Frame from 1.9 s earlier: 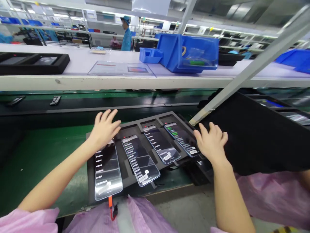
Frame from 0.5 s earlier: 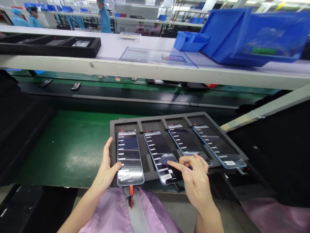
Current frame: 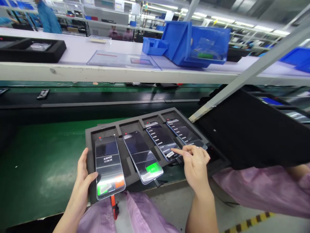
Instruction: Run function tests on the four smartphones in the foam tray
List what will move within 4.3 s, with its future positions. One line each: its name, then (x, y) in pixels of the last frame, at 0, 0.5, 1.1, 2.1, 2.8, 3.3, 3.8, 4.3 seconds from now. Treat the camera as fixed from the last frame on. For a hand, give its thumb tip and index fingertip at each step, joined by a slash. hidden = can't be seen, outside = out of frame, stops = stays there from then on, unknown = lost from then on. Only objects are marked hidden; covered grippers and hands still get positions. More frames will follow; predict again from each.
left hand: (94, 167)/(86, 148) (95, 165)/(86, 147) (100, 170)/(88, 150) (102, 175)/(88, 154) (100, 177)/(88, 154) (98, 175)/(89, 154) stops
right hand: (185, 153)/(170, 149) (203, 146)/(187, 141) (216, 149)/(200, 145) (169, 171)/(153, 163) (158, 174)/(144, 168) (177, 168)/(161, 160) (158, 161)/(147, 157) (166, 167)/(152, 162)

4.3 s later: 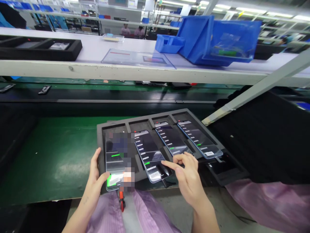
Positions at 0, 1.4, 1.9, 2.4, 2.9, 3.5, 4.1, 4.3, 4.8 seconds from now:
left hand: (107, 168)/(98, 149) (109, 166)/(99, 148) (109, 166)/(98, 147) (113, 172)/(100, 148) (111, 169)/(99, 148) (109, 171)/(99, 149) (108, 164)/(113, 151) (108, 167)/(117, 158) (123, 171)/(130, 160)
right hand: (176, 168)/(161, 162) (200, 157)/(185, 150) (219, 153)/(205, 148) (236, 164)/(216, 155) (215, 162)/(199, 153) (164, 181)/(150, 176) (158, 154)/(149, 150) (158, 157)/(148, 154) (159, 159)/(149, 156)

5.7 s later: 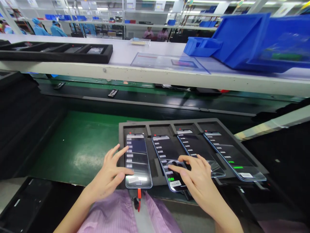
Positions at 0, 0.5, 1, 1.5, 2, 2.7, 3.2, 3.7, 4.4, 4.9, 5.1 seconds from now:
left hand: (125, 171)/(135, 173) (122, 159)/(130, 154) (121, 163)/(130, 156) (124, 165)/(132, 153) (127, 160)/(131, 149) (126, 160)/(130, 147) (128, 159)/(132, 146) (126, 159)/(132, 146) (123, 172)/(136, 163) unknown
right hand: (181, 171)/(168, 167) (182, 164)/(169, 155) (187, 169)/(172, 161) (176, 156)/(165, 152) (218, 164)/(200, 161) (202, 146)/(189, 142) (241, 152)/(224, 149) (259, 160)/(236, 155) (263, 164)/(239, 156) (261, 183)/(234, 172) (241, 181)/(217, 171)

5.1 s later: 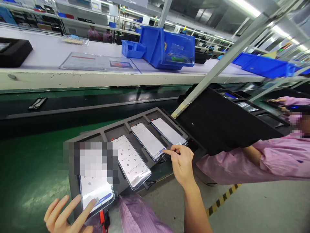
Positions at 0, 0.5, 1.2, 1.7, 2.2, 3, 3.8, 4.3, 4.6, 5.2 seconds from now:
left hand: (90, 222)/(93, 203) (99, 222)/(103, 203) (96, 217)/(105, 197) (93, 213)/(103, 198) (91, 185)/(102, 174) (85, 189)/(100, 170) (83, 185)/(98, 170) (77, 178)/(88, 165) (74, 168)/(68, 155) (79, 173)/(65, 156)
right hand: (174, 154)/(162, 151) (154, 177)/(141, 177) (184, 149)/(173, 147) (194, 143)/(183, 141) (157, 154)/(148, 156) (162, 138)/(154, 137) (180, 130)/(171, 131) (187, 139)/(175, 137) (155, 153)/(145, 151) (136, 162)/(126, 160)

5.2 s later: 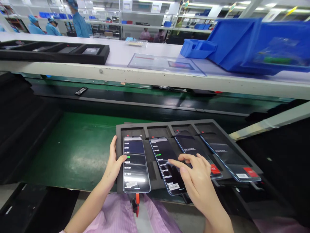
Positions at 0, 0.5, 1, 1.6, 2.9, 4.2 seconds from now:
left hand: (124, 153)/(115, 136) (125, 149)/(116, 133) (123, 147)/(117, 134) (123, 147)/(116, 133) (123, 146)/(116, 133) (129, 188)/(123, 160)
right hand: (181, 168)/(167, 161) (174, 158)/(164, 152) (197, 150)/(184, 145) (194, 143)/(183, 140) (238, 147)/(223, 141) (158, 223)/(151, 207)

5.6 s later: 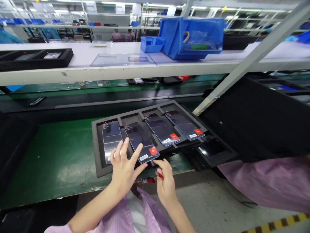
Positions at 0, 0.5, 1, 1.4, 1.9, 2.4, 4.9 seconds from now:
gray foam tray: (148, 136) (150, 134) (150, 136) (154, 134) (152, 134) (150, 137) (199, 131)
blue-edged smartphone: (112, 141) (114, 142) (115, 142) (118, 140) (119, 140) (118, 142) (183, 105)
blue-edged smartphone: (140, 142) (140, 133) (137, 132) (139, 133) (140, 133) (138, 134) (187, 117)
blue-edged smartphone: (161, 129) (161, 129) (159, 128) (163, 129) (156, 124) (155, 126) (196, 132)
blue-edged smartphone: (184, 125) (184, 125) (182, 125) (183, 126) (180, 126) (178, 125) (210, 150)
red USB adapter cable: (159, 175) (174, 170) (183, 153) (190, 149) (223, 157) (214, 148) hidden
small dark USB adapter: (153, 163) (169, 161) (183, 158) (194, 160) (228, 167) (219, 156) hidden
small dark USB adapter: (174, 146) (174, 146) (174, 147) (182, 147) hidden hidden hidden
left hand: (143, 162)/(140, 147) (141, 147)/(143, 136) (168, 145)/(168, 133) (169, 143)/(169, 131) (185, 140)/(187, 126) (189, 138)/(190, 123) (181, 96)/(179, 95)
right hand: (159, 171)/(152, 162) (167, 173)/(162, 160) (183, 154)/(173, 147) (183, 147)/(175, 145) (208, 151)/(200, 149) (207, 142)/(197, 141) unknown

